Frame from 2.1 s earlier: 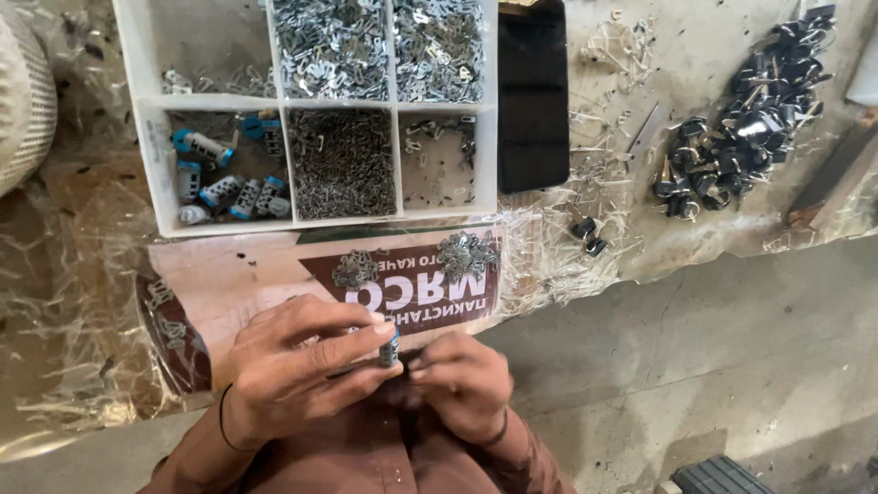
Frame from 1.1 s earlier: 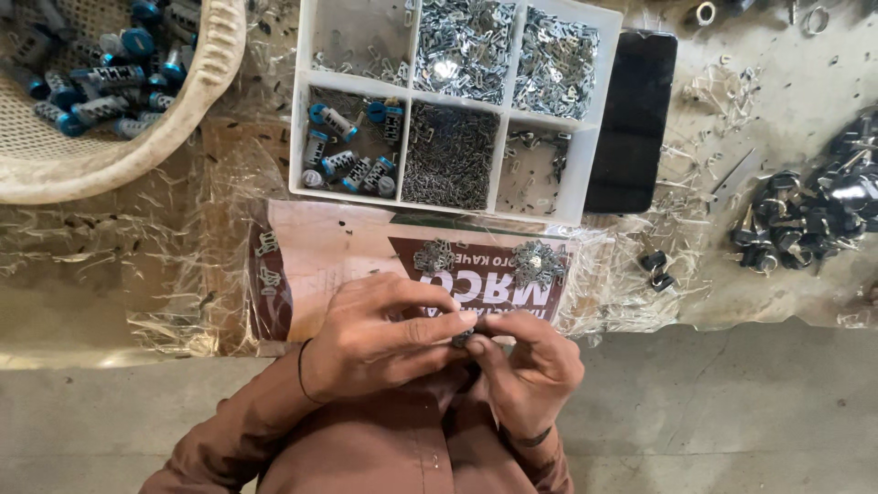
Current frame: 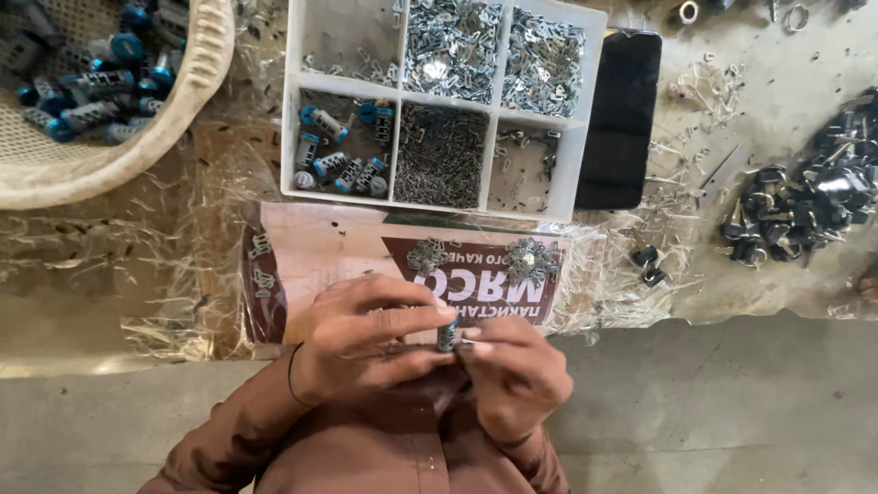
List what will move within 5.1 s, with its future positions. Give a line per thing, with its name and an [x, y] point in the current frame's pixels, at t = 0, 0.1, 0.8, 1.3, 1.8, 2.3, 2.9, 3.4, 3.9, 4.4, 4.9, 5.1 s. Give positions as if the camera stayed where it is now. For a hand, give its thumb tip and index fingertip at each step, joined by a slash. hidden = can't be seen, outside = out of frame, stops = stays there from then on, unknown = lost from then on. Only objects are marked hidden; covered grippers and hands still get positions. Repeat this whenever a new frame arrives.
grey lock cylinder with blue cap: [447, 335] [444, 334] [443, 348] [429, 328] [441, 338] [441, 347] [443, 349] [455, 357] [454, 350] [453, 348] [452, 353] [459, 357]
left hand: [437, 354]/[443, 310] [436, 352]/[443, 308] [433, 366]/[439, 323] [431, 353]/[424, 304] [433, 352]/[434, 318] [440, 362]/[437, 323] [443, 367]/[439, 326] [454, 372]/[453, 336] [447, 371]/[449, 331] [441, 364]/[451, 328] [438, 366]/[454, 331] [452, 373]/[463, 336]
right hand: [462, 345]/[482, 344] [468, 337]/[487, 337] [449, 360]/[452, 334] [440, 339]/[460, 269] [456, 346]/[462, 318] [470, 341]/[529, 304] [453, 355]/[508, 308] [513, 354]/[516, 344] [476, 366]/[479, 354] [468, 348]/[479, 345] [465, 354]/[472, 345] [488, 353]/[498, 318]

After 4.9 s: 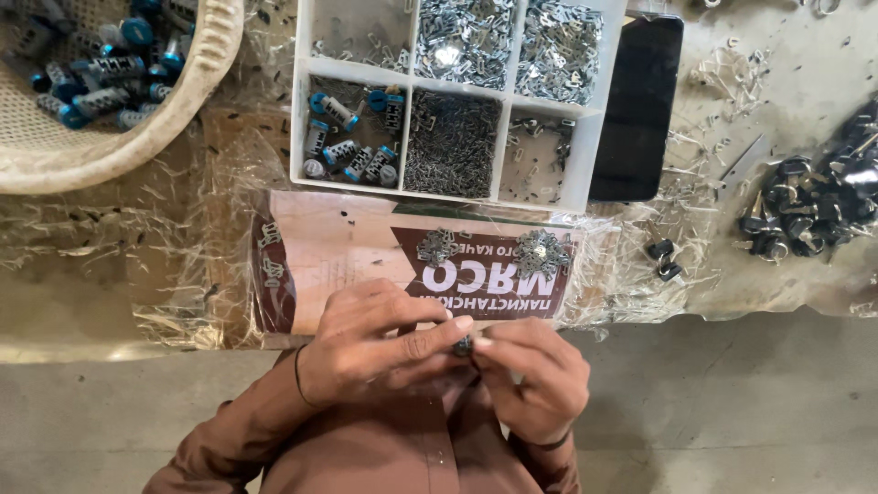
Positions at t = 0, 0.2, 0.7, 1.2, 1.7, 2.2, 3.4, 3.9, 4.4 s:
grey lock cylinder with blue cap: [462, 344] [470, 349] [489, 312] [487, 308] [488, 323] [445, 304] hidden hidden hidden
pair of black-headed keys: [664, 259] [664, 259] [664, 259] [559, 320] [515, 322] [480, 308] hidden hidden hidden
left hand: [448, 358]/[465, 323] [462, 365]/[474, 327] [461, 324]/[483, 304] [474, 316]/[486, 295] [467, 328]/[482, 305] [431, 313]/[425, 288] [345, 285]/[346, 268] [342, 279]/[344, 263] [318, 314]/[324, 300]
right hand: [475, 346]/[483, 337] [498, 346]/[508, 311] [603, 284]/[631, 267] [558, 319]/[580, 304] [504, 323]/[513, 300] [472, 313]/[478, 294] [829, 147]/[866, 140] outside [747, 234]/[761, 219]

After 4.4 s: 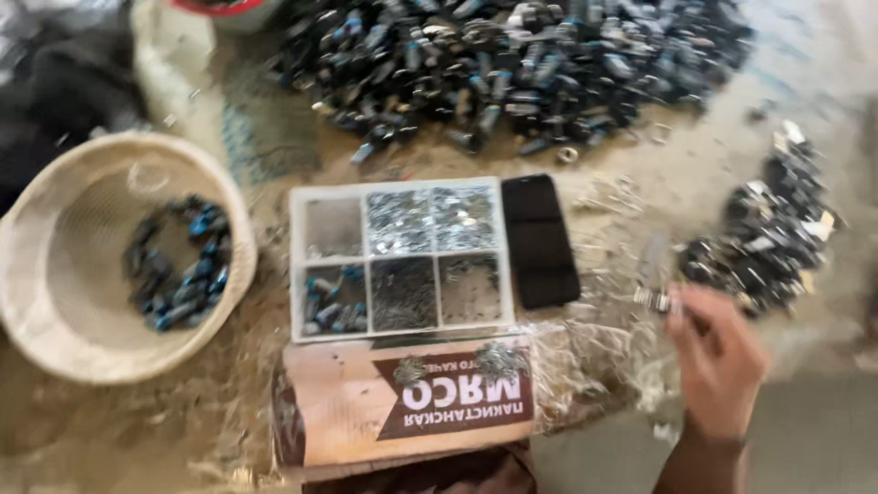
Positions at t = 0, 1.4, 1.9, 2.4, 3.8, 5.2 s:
grey lock cylinder with blue cap: [322, 287] [388, 387] [452, 405] [458, 406] [396, 297] [388, 290]
pair of black-headed keys: [658, 299] [614, 327] [601, 331] stops
left hand: [346, 458]/[351, 443] [381, 403]/[382, 372] [454, 438]/[446, 392] [459, 432]/[449, 390] [398, 316]/[388, 271] [393, 315]/[378, 276]
right hand: [679, 313]/[685, 298] [605, 330]/[623, 322] [592, 388]/[599, 371] [479, 413]/[480, 382] [419, 286]/[414, 272] [415, 280]/[405, 262]

